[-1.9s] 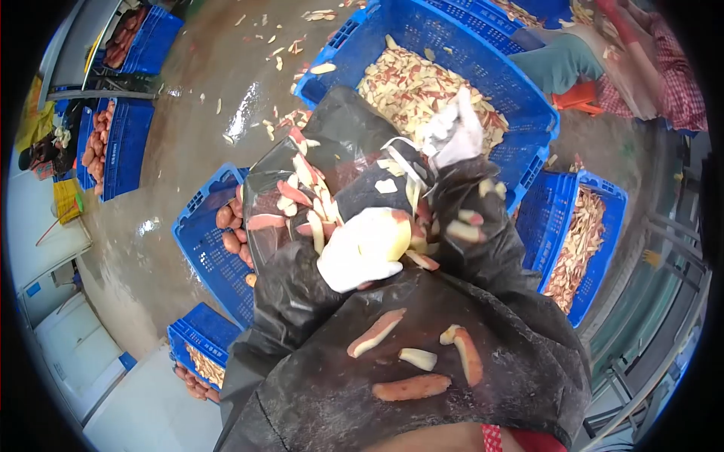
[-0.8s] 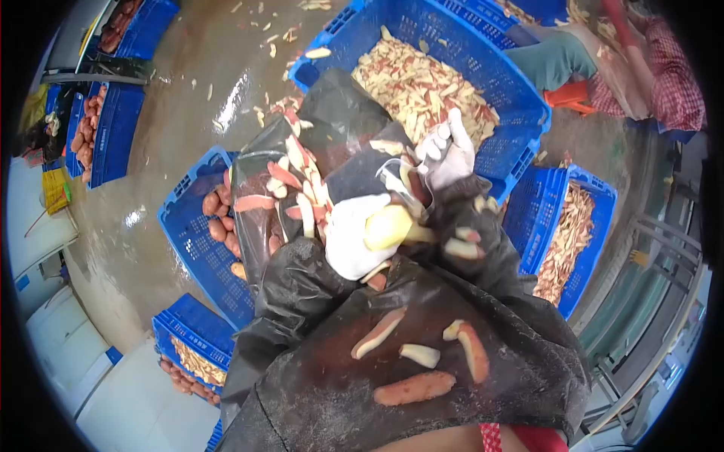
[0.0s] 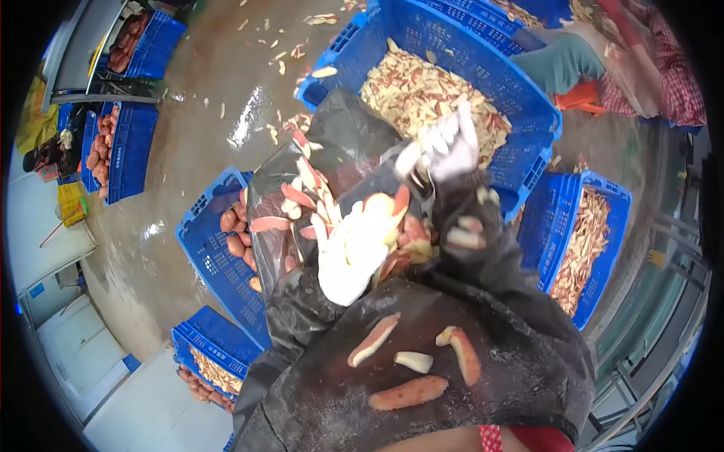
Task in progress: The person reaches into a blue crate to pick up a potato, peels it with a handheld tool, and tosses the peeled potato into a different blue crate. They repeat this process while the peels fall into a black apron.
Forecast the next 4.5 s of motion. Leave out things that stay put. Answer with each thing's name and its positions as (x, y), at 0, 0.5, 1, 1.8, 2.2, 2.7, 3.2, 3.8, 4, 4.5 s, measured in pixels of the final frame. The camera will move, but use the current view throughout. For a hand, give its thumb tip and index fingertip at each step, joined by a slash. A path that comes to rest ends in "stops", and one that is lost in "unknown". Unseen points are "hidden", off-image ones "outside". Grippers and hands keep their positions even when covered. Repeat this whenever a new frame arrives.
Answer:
metal Y-shaped peeler: (412, 171) (414, 174) (380, 216) (371, 203) (400, 172) (372, 214) (411, 191) (386, 196) (378, 195) (367, 192)
red-skinned potato: (377, 224) (374, 219) (369, 218) (364, 207) (364, 215) (361, 226) (384, 230) (351, 228) (319, 223) (48, 244)
left hand: (381, 249)/(376, 221) (371, 241)/(363, 200) (394, 247)/(354, 187) (364, 227)/(364, 183) (356, 222)/(365, 183) (336, 229)/(378, 203) (397, 245)/(385, 207) (376, 249)/(376, 213) (327, 236)/(335, 213) (58, 193)/(47, 174)
right hand: (466, 105)/(456, 134) (474, 113)/(463, 145) (429, 120)/(420, 155) (419, 112)/(414, 153) (457, 103)/(451, 139) (438, 116)/(425, 157) (461, 118)/(454, 150) (420, 101)/(419, 136) (413, 99)/(420, 138) (377, 92)/(377, 129)

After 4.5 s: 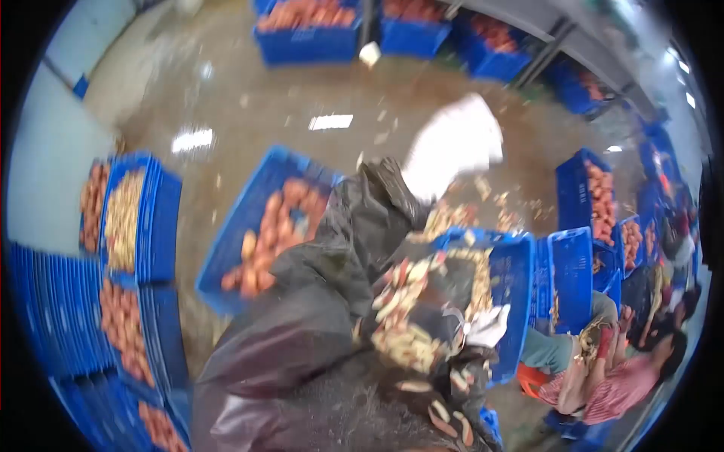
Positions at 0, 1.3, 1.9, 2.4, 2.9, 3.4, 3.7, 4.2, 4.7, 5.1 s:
metal Y-shaped peeler: (455, 328) (449, 340) (468, 330) (469, 331) (456, 337) (476, 336) (460, 339) (461, 331) (463, 328) (453, 360)
left hand: (485, 156)/(501, 139) (436, 357)/(449, 328) (430, 352)/(457, 327) (443, 342)/(445, 316) (437, 354)/(446, 318) (445, 363)/(456, 329) (442, 351)/(455, 322) (449, 333)/(451, 320) (438, 355)/(443, 341) (435, 361)/(452, 346)
right hand: (508, 306)/(494, 317) (507, 320)/(492, 335) (503, 331)/(491, 336) (507, 335)/(495, 340) (497, 324)/(487, 333) (515, 327)/(504, 335) (499, 322)/(485, 333) (503, 324)/(490, 329) (504, 318)/(494, 326) (500, 338)/(489, 347)

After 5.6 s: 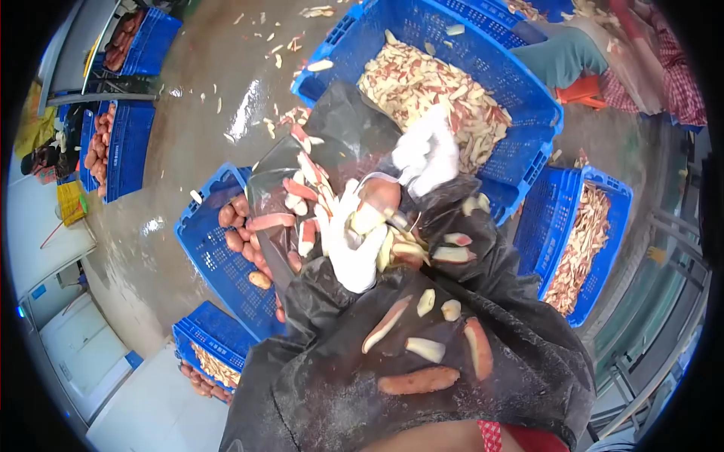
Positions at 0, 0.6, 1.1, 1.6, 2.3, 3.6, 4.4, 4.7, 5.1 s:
metal Y-shaped peeler: (382, 195) (391, 166) (396, 163) (402, 173) (418, 167) (396, 174) (374, 277) (398, 266) (414, 199)
small red-skinned potato: (376, 205) (375, 200) (374, 217) (375, 220) (384, 231) (379, 247) (389, 265) (387, 266) (377, 269)
left hand: (385, 232)/(375, 203) (387, 225)/(373, 188) (391, 239)/(375, 191) (379, 232)/(377, 182) (403, 259)/(390, 209) (379, 264)/(369, 223) (372, 248)/(394, 240) (381, 269)/(408, 258) (409, 308)/(397, 246)
right hand: (444, 109)/(435, 136) (442, 88)/(431, 117) (443, 92)/(439, 116) (455, 95)/(451, 123) (466, 100)/(459, 126) (460, 108)/(441, 129) (428, 178)/(418, 211) (460, 130)/(455, 176) (485, 95)/(470, 140)

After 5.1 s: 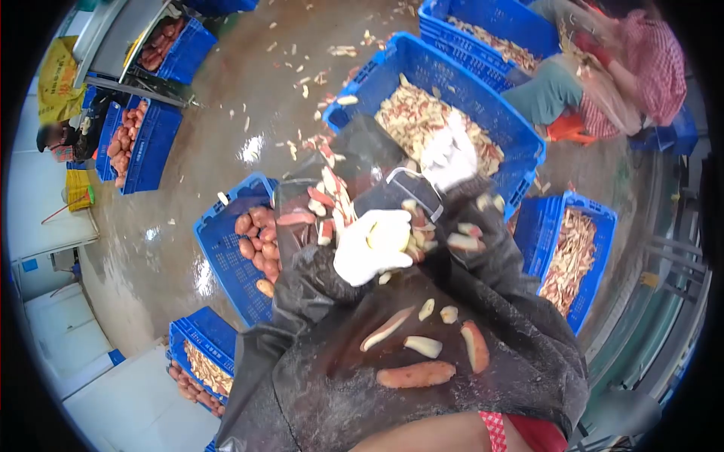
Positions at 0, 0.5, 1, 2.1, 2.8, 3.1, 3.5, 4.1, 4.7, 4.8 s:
metal Y-shaped peeler: (415, 190) (402, 187) (367, 180) (393, 207) (434, 170) (422, 171) (418, 168) (402, 206) (388, 204) (393, 200)
small red-skinned potato: (388, 235) (323, 279) hidden hidden hidden hidden hidden hidden hidden hidden
large red-skinned potato: hidden hidden hidden (261, 216) (398, 208) (400, 209) (393, 202) (388, 204) (382, 199) (380, 199)
left hand: (410, 265)/(402, 220) (297, 222)/(327, 208) (204, 237)/(202, 229) (260, 224)/(259, 223) (410, 232)/(383, 195) (410, 237)/(386, 201) (400, 230)/(385, 186) (382, 214)/(377, 186) (387, 217)/(373, 185) (399, 228)/(369, 183)
right hand: (462, 123)/(451, 151) (433, 118)/(431, 142) (394, 129)/(381, 148) (397, 123)/(382, 146) (476, 134)/(465, 153) (459, 137)/(453, 157) (463, 133)/(455, 155) (446, 131)/(442, 157) (430, 137)/(420, 158) (436, 128)/(424, 147)

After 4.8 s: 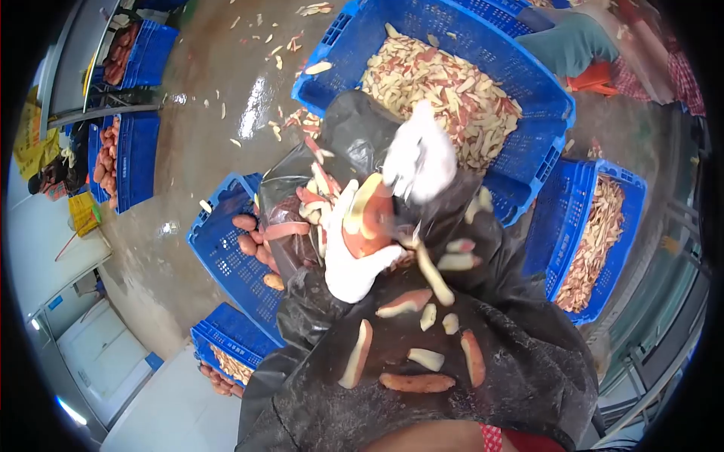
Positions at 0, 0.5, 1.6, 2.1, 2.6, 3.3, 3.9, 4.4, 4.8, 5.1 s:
metal Y-shaped peeler: (387, 217) (396, 198) (392, 224) (408, 176) (428, 170) (424, 208) (419, 171) (425, 178) (428, 156) (391, 226)
large red-skinned potato: (368, 217) (371, 211) (376, 207) (373, 213) (393, 246) (386, 248) (389, 236) (381, 231) (383, 230) (373, 225)
left hand: (397, 257)/(350, 194) (386, 248)/(352, 181) (362, 238)/(354, 182) (370, 239)/(355, 183) (401, 279)/(386, 209) (402, 274)/(372, 214) (415, 255)/(372, 191) (322, 295)/(328, 219) (355, 263)/(336, 200) (388, 252)/(372, 194)
right hand: (441, 101)/(424, 133) (445, 97)/(435, 130) (450, 99)/(446, 130) (461, 86)/(452, 115) (478, 100)/(481, 126) (480, 115)/(467, 151) (486, 107)/(471, 139) (483, 113)/(468, 145) (496, 96)/(479, 118) (461, 112)/(447, 154)

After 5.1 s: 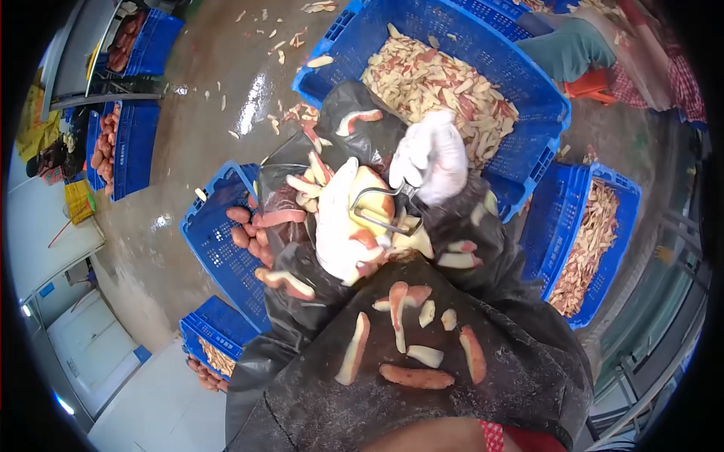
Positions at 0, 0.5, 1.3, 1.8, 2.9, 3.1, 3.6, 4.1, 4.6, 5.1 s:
metal Y-shaped peeler: (385, 209) (380, 203) (393, 149) (399, 143) (431, 171) (429, 154) (387, 199) (395, 195) hidden hidden
large red-skinned potato: (366, 208) (366, 201) (367, 194) (370, 193) (388, 214) (378, 216) (331, 242) hidden hidden hidden
left hand: (381, 235)/(367, 179) (297, 257)/(299, 186) (354, 209)/(353, 163) (356, 212)/(357, 168) (399, 236)/(388, 173) (393, 245)/(374, 182) (355, 262)/(326, 210) (50, 161)/(48, 143) (425, 271)/(403, 231) (294, 257)/(283, 259)
right hand: (457, 101)/(441, 140) (452, 87)/(440, 123) (466, 88)/(445, 121) (470, 84)/(450, 109) (488, 89)/(472, 124) (501, 86)/(485, 117) (426, 84)/(429, 118) (436, 66)/(426, 118) (71, 163)/(123, 125) (327, 123)/(337, 126)

